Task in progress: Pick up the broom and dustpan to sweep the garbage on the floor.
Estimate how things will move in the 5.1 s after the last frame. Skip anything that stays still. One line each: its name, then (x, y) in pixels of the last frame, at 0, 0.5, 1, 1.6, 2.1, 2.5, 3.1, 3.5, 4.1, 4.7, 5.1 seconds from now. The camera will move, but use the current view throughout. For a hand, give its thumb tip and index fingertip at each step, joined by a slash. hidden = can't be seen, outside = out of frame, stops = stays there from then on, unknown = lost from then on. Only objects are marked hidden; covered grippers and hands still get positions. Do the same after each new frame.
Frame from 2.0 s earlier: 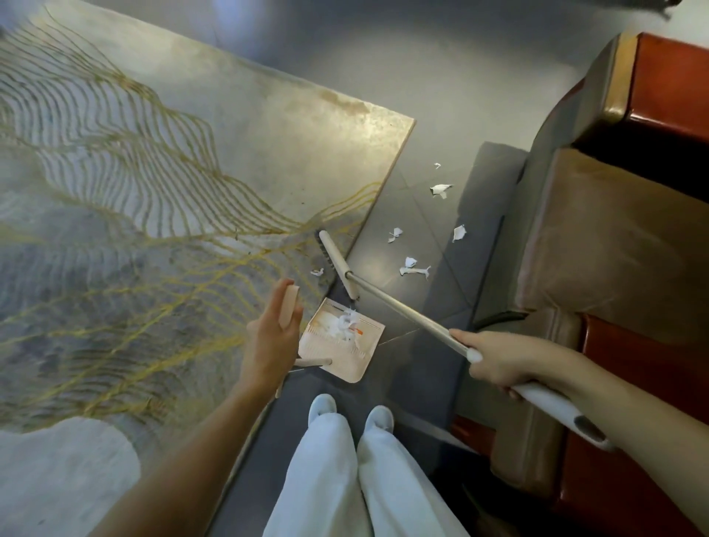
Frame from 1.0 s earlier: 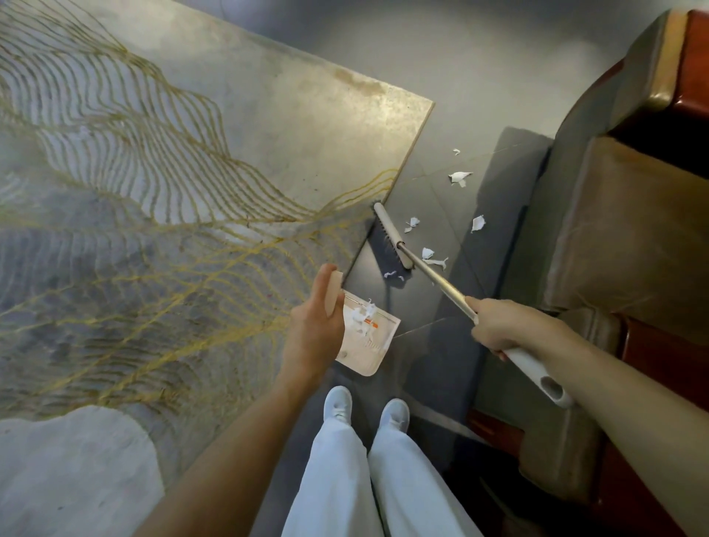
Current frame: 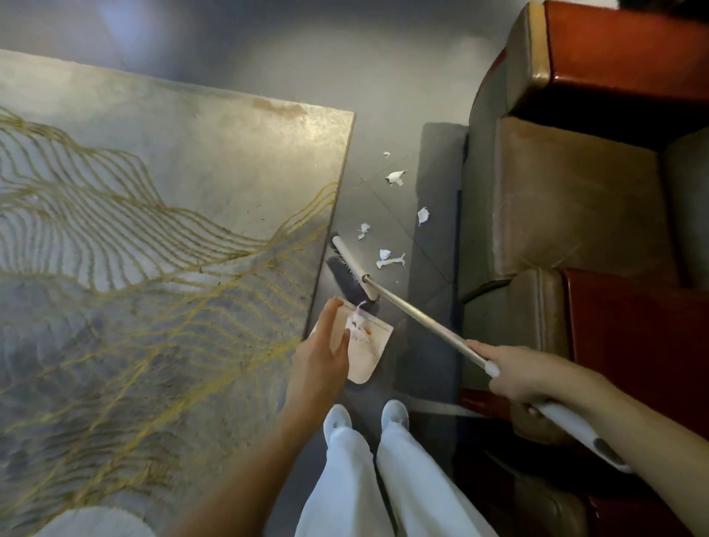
broom with metal handle: (434, 327) (433, 354) (477, 279) (495, 275) (477, 292) (439, 317) (404, 345) (421, 314) (445, 338) (463, 190) (467, 206)
beige long-handled dustpan: (359, 343) (373, 335) (385, 295) (424, 248) (392, 301) (343, 376) (327, 361) (336, 369) (370, 345) (415, 207) (423, 186)
left hand: (344, 326)/(340, 297) (355, 281)/(355, 258) (365, 251)/(361, 228) (389, 212)/(387, 190) (342, 283)/(341, 262) (304, 347)/(301, 335) (280, 318)/(272, 295) (306, 334)/(304, 318) (346, 322)/(341, 294) (377, 182)/(372, 163) (376, 152)/(369, 134)
right hand: (491, 377)/(464, 330) (481, 407)/(451, 363) (529, 326)/(501, 284) (550, 304)/(509, 274) (545, 331)/(499, 292) (498, 356)/(457, 315) (453, 370)/(418, 341) (476, 354)/(445, 313) (515, 369)/(464, 334) (505, 212)/(484, 195) (513, 222)/(497, 220)

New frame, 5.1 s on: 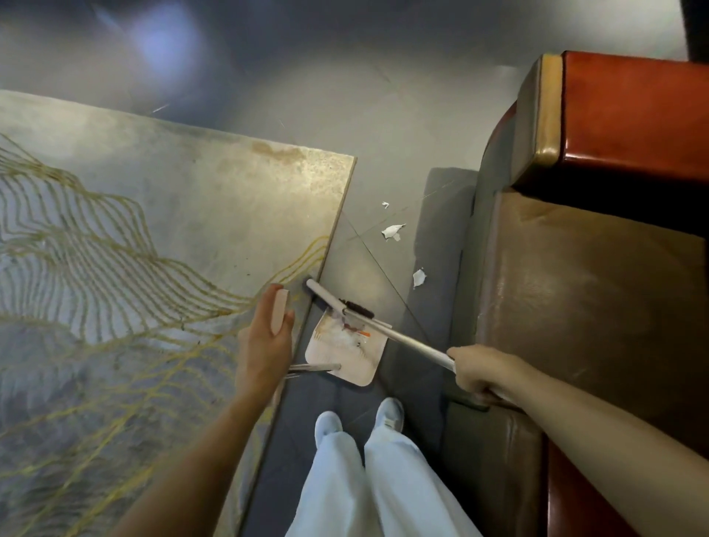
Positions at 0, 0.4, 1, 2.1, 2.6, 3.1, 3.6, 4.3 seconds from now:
broom with metal handle: (419, 347) (457, 324) (456, 299) (449, 195) (466, 246) (470, 270) (441, 272) (394, 250)
beige long-handled dustpan: (343, 350) (353, 307) (372, 261) (390, 175) (377, 207) (365, 236) (369, 225) (328, 221)
left hand: (288, 308)/(281, 285) (314, 267)/(305, 243) (366, 197)/(366, 175) (358, 127)/(354, 112) (357, 155)/(360, 135) (357, 183)/(361, 162) (360, 171)/(362, 152) (305, 173)/(304, 156)
right hand: (470, 383)/(455, 368) (524, 384)/(509, 341) (490, 357)/(488, 326) (494, 217)/(476, 201) (520, 289)/(509, 257) (497, 316)/(497, 294) (482, 317)/(473, 287) (435, 284)/(422, 262)

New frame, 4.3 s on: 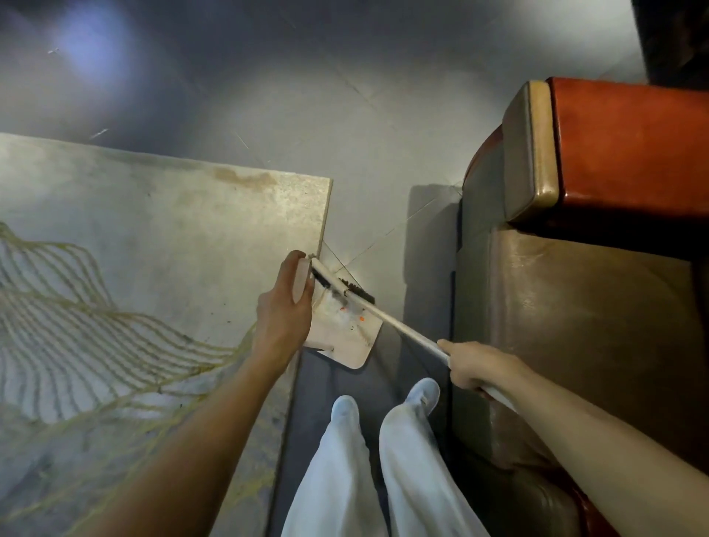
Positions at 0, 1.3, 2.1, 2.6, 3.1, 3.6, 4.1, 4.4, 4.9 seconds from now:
broom with metal handle: (408, 331) (412, 31) outside outside outside outside outside outside outside
beige long-handled dustpan: (341, 331) outside outside outside outside outside outside outside outside
left hand: (307, 275)/(303, 253) outside outside outside outside outside outside outside outside
right hand: (462, 376)/(439, 341) (465, 46)/(436, 35) outside outside outside outside outside outside outside

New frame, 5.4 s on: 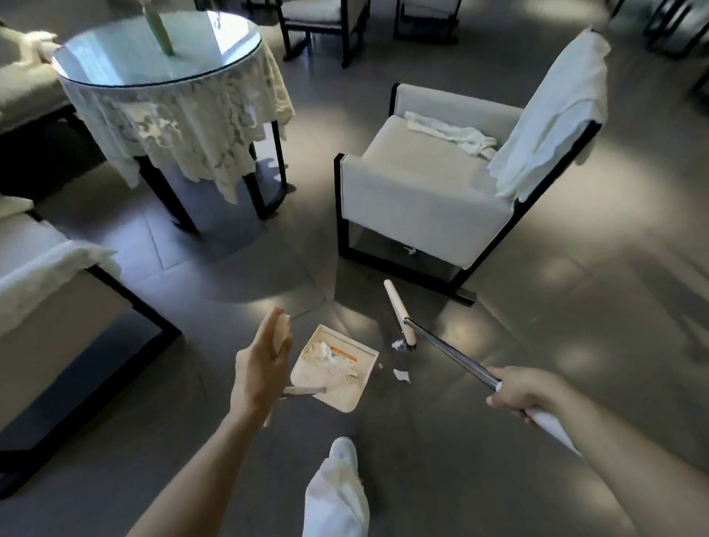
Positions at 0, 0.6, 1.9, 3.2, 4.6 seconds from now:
broom with metal handle: (460, 358) (448, 263) (403, 273) (362, 268) (269, 135)
beige long-handled dustpan: (331, 370) (339, 263) (330, 260) (286, 258) (226, 117)
stringy torn paper scrap: (399, 345) (410, 328) stops
left hand: (287, 338)/(281, 313) (313, 230)/(313, 214) (331, 183)/(336, 166) (289, 193)/(295, 181) (231, 81)/(239, 72)
right hand: (491, 400)/(487, 376) (470, 289)/(473, 282) (400, 286)/(411, 278) (372, 292)/(374, 275) (256, 147)/(272, 148)

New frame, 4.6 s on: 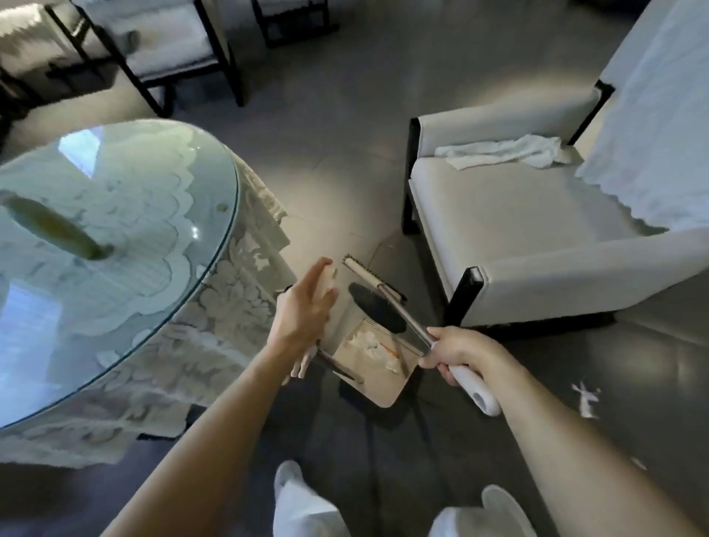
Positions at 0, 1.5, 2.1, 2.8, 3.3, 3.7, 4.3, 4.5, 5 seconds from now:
broom with metal handle: (410, 321) (348, 327) (367, 322) (345, 302) (322, 303) (364, 221) (378, 276) (394, 318) (446, 369)
beige long-handled dustpan: (370, 362) (291, 294) (293, 287) (274, 274) (277, 280) (298, 267) (298, 302) (301, 340) (390, 428)
twisted white paper scrap: hidden hidden hidden (358, 288) (356, 299) (355, 307) (355, 307) (361, 330) hidden
left hand: (331, 284)/(327, 256) (317, 223)/(332, 206) (320, 211)/(333, 195) (297, 216)/(309, 200) (294, 233)/(304, 213) (298, 230)/(302, 210) (280, 274)/(274, 253) (284, 302)/(278, 279) (339, 399)/(323, 371)
right hand: (420, 364)/(420, 336) (323, 336)/(347, 333) (342, 333)/(361, 330) (328, 315)/(346, 318) (310, 316)/(319, 325) (361, 226)/(369, 234) (387, 302)/(393, 288) (406, 348)/(412, 329) (487, 401)/(465, 381)

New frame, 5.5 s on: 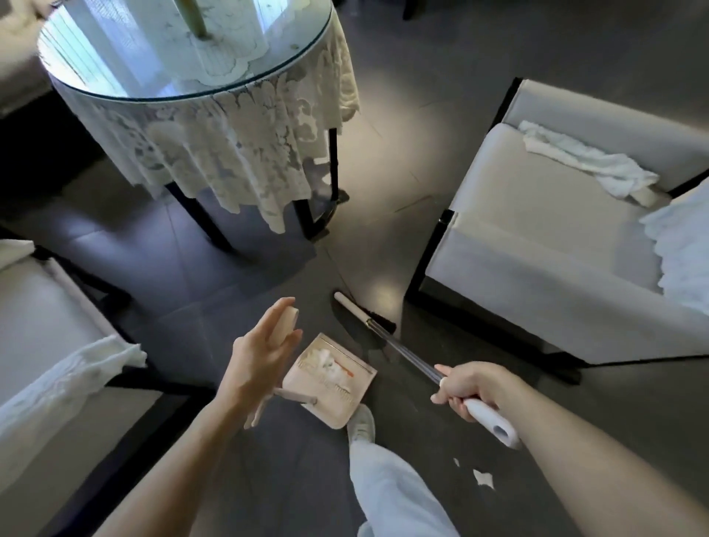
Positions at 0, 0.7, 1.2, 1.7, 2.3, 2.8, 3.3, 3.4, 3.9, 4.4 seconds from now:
broom with metal handle: (414, 359) outside (629, 505) outside outside outside outside outside outside hidden
beige long-handled dustpan: (326, 381) outside outside outside outside outside outside outside outside hidden
squarish white paper scrap: (483, 478) (483, 478) (483, 478) (483, 478) (483, 478) (460, 511) hidden hidden hidden hidden
stringy torn paper scrap: (493, 413) (493, 413) (493, 413) (493, 413) outside outside hidden hidden hidden hidden
twisted white paper scrap: hidden hidden (436, 432) (436, 432) (436, 432) outside hidden hidden hidden hidden
left hand: (299, 328)/(296, 299) outside outside outside outside outside outside outside unknown
right hand: (439, 399)/(434, 367) outside outside/(636, 501) outside outside outside outside outside outside unknown

